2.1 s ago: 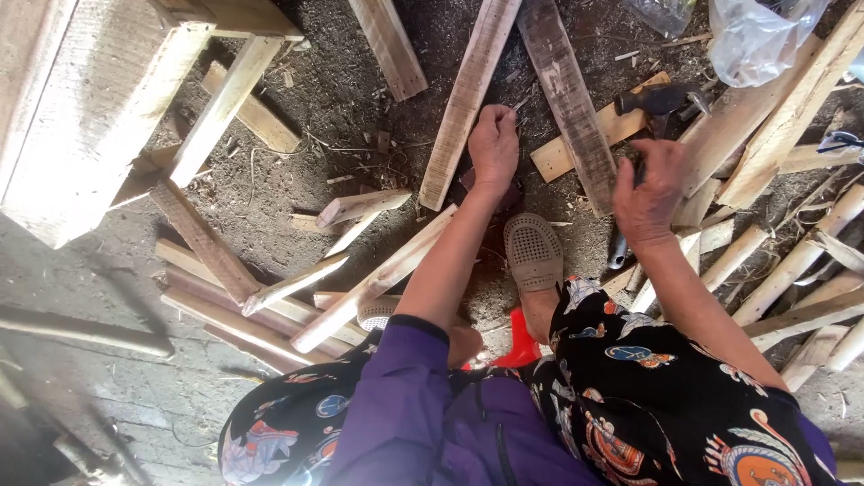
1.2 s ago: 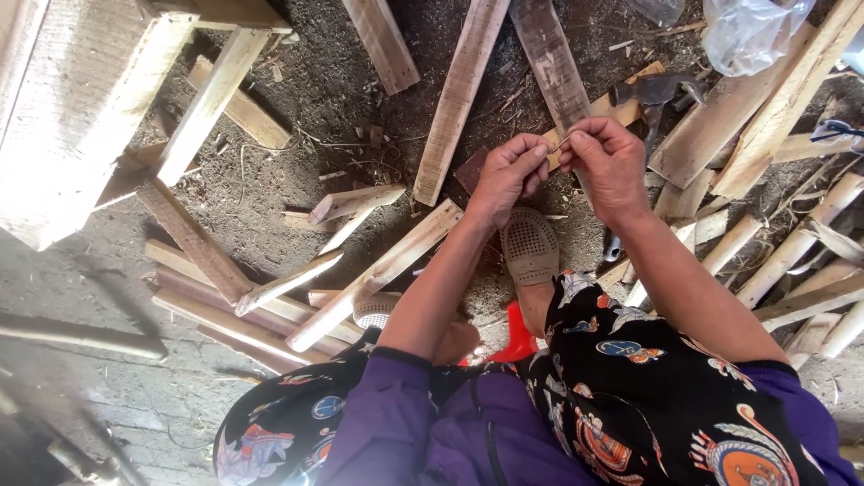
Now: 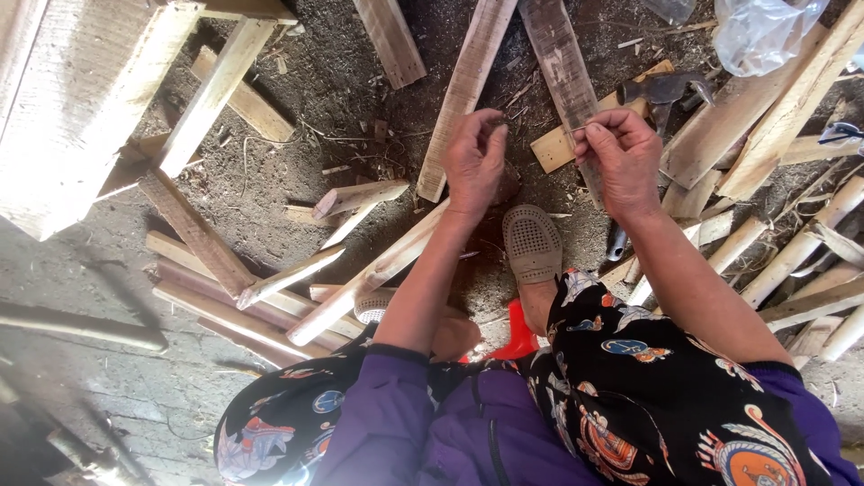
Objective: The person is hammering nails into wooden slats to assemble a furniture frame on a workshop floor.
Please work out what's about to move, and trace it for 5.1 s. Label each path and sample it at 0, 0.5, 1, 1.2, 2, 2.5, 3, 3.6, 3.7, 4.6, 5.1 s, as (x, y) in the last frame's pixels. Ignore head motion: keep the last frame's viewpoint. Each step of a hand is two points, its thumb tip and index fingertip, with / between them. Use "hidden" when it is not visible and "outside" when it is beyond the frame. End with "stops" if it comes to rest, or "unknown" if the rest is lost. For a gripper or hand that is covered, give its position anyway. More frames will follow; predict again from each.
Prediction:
claw hammer with black handle: (659, 124) (659, 124) (659, 124) (659, 124) (654, 146) (659, 147) (650, 177) (571, 182) (580, 178) (578, 180) (614, 163)
left hand: (499, 128)/(500, 117) (519, 138)/(521, 130) (562, 138)/(557, 127) (555, 139)/(550, 133) (511, 130)/(509, 128) (515, 145)/(509, 145) (532, 158)/(526, 158) (531, 152)/(525, 154) (529, 153)/(523, 156) (531, 159)/(522, 163) (519, 142)/(513, 148)
right hand: (591, 124)/(593, 122) (571, 133)/(573, 133) (570, 132)/(571, 134) (562, 147)/(565, 148) (637, 162)/(663, 148) (634, 168)/(663, 152) (616, 189)/(653, 163) (564, 196)/(576, 170) (575, 192)/(584, 165) (575, 192)/(582, 167) (595, 177)/(610, 161)

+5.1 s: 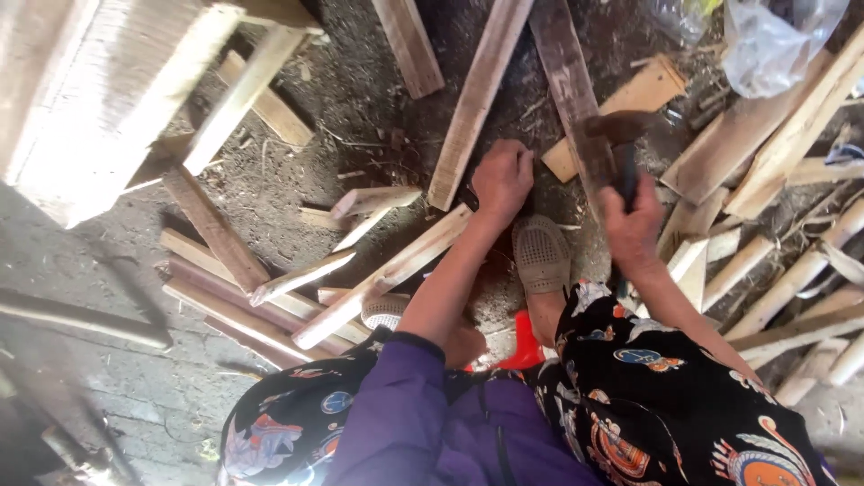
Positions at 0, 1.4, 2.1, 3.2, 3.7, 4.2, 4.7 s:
claw hammer with black handle: (624, 173) (635, 208) stops
long pale wooden slat: (481, 84) (543, 44) (579, 46) (581, 38) (571, 40) stops
small metal nail: hidden hidden hidden (540, 85) (528, 76) (517, 68) (518, 68)
left hand: (530, 152)/(524, 158) (526, 129)/(525, 129) (546, 110)/(543, 109) (517, 112)/(504, 66) (519, 88)/(510, 71) stops
right hand: (604, 188)/(618, 174) (518, 149)/(522, 131) (547, 115)/(544, 113) (545, 86)/(532, 75) (522, 69)/(529, 69) (533, 72)/(533, 72) (531, 70)/(536, 73)

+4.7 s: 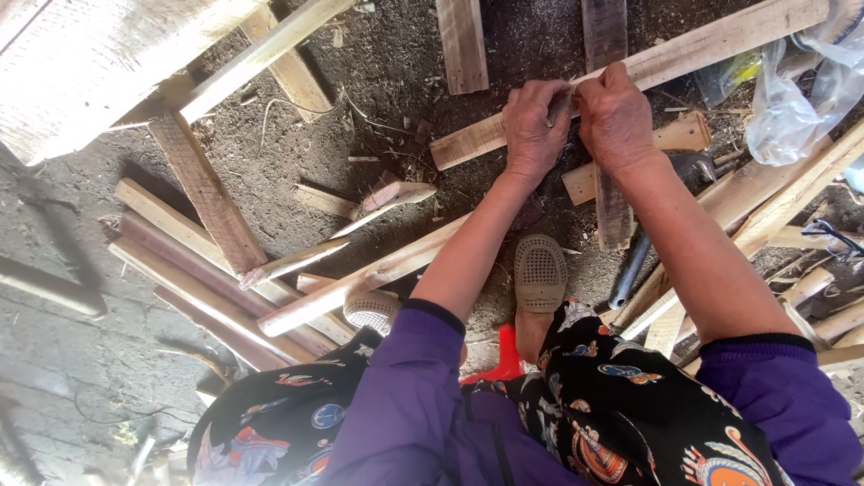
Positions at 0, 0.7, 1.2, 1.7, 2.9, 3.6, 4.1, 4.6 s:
long pale wooden slat: (637, 73) (637, 74) (593, 98) stops
small metal nail: (571, 85) hidden hidden hidden hidden outside outside (548, 320)
left hand: (568, 103)/(569, 87) (571, 105)/(573, 86) (525, 192)/(528, 171) (504, 228)/(527, 206) outside outside outside (536, 320)/(541, 318)
right hand: (582, 90)/(586, 94) (576, 85)/(580, 89) (574, 186)/(575, 188) (571, 148)/(565, 148) outside outside outside (602, 322)/(615, 301)

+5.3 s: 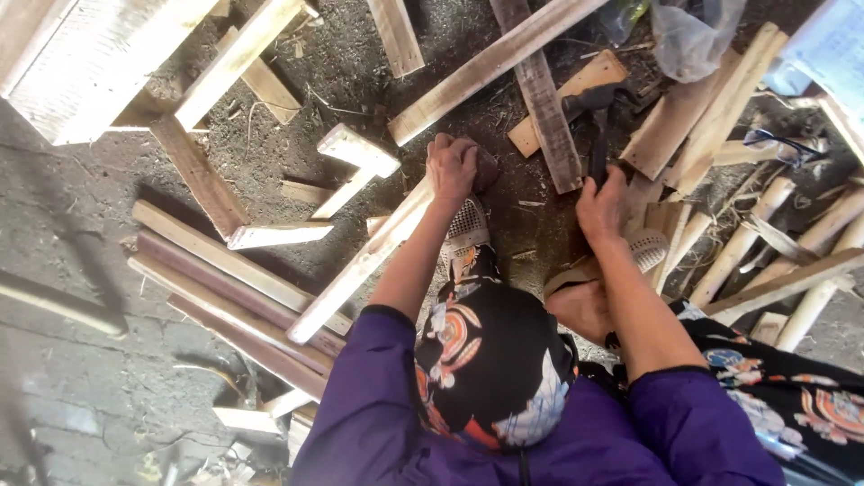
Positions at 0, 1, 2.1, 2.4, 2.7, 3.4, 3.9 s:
claw hammer with black handle: (598, 151) (539, 167) (535, 155) (520, 145) stops
left hand: (475, 149)/(472, 146) (484, 129)/(481, 128) (477, 133)/(471, 131) stops
right hand: (593, 178)/(609, 168) (534, 187)/(542, 191) (535, 180)/(549, 165) (524, 167)/(535, 149) stops

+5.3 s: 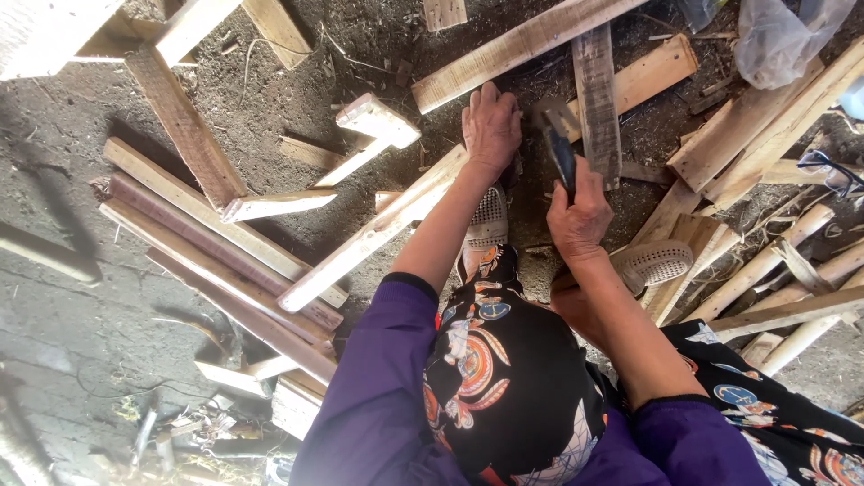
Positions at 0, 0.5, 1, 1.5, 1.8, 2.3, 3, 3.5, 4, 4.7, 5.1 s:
claw hammer with black handle: (562, 155) (570, 153) (554, 158) (555, 162) (571, 178) (566, 183) (559, 187) stops
long pale wooden slat: (540, 34) (540, 34) (540, 34) (540, 34) (540, 34) (540, 34) (540, 34) (540, 34) outside outside outside
left hand: (517, 111)/(509, 113) (517, 112)/(508, 111) (518, 111)/(510, 112) (518, 118)/(509, 113) (519, 117)/(515, 116) (514, 117)/(519, 115) (534, 102)/(530, 107) (537, 60)/(542, 51) (549, 25)/(545, 18) (546, 25)/(548, 18) (556, 22)/(555, 19)
right hand: (562, 183)/(577, 157) (570, 177)/(586, 154) (560, 182)/(571, 157) (560, 184)/(568, 159) (564, 185)/(568, 193) (562, 188)/(566, 196) (555, 137)/(563, 121) (567, 65)/(557, 60) (558, 14)/(554, 13) (554, 14)/(558, 19) (555, 7)/(544, 13)

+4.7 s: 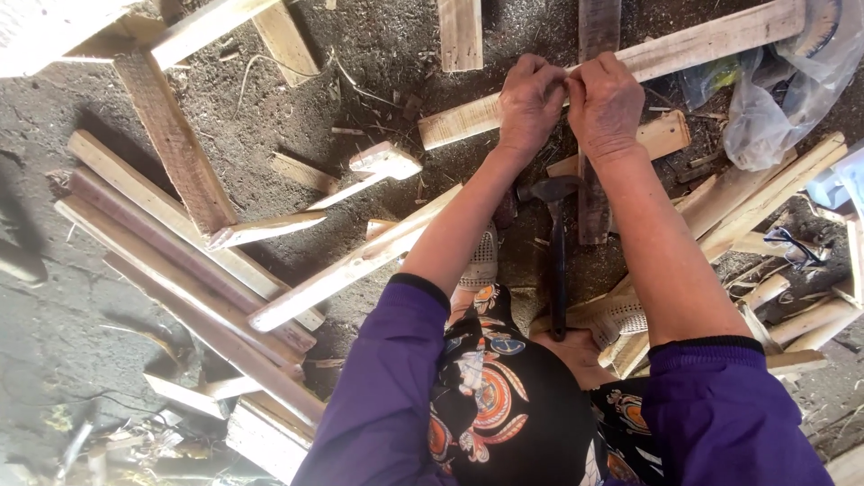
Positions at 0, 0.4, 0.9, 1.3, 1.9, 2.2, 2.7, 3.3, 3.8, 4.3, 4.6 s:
claw hammer with black handle: (559, 240) (559, 240) (559, 240) (559, 240) (559, 240) (559, 240) (561, 232) (565, 234) (564, 241) (635, 168) (614, 136)
long pale wooden slat: (618, 69) (611, 69) (613, 71) (608, 71) (606, 73) (610, 75) (623, 80) (689, 76) (682, 74) (641, 72) (627, 64)
right hand: (573, 74)/(576, 79) (575, 68)/(564, 73) (574, 73)/(572, 74) (576, 74)/(572, 74) (572, 77)/(570, 77) (573, 77)/(574, 69) (560, 237)/(573, 229) (553, 240)/(571, 226) (562, 247)/(562, 237) (612, 185)/(622, 191) (594, 149)/(609, 130)

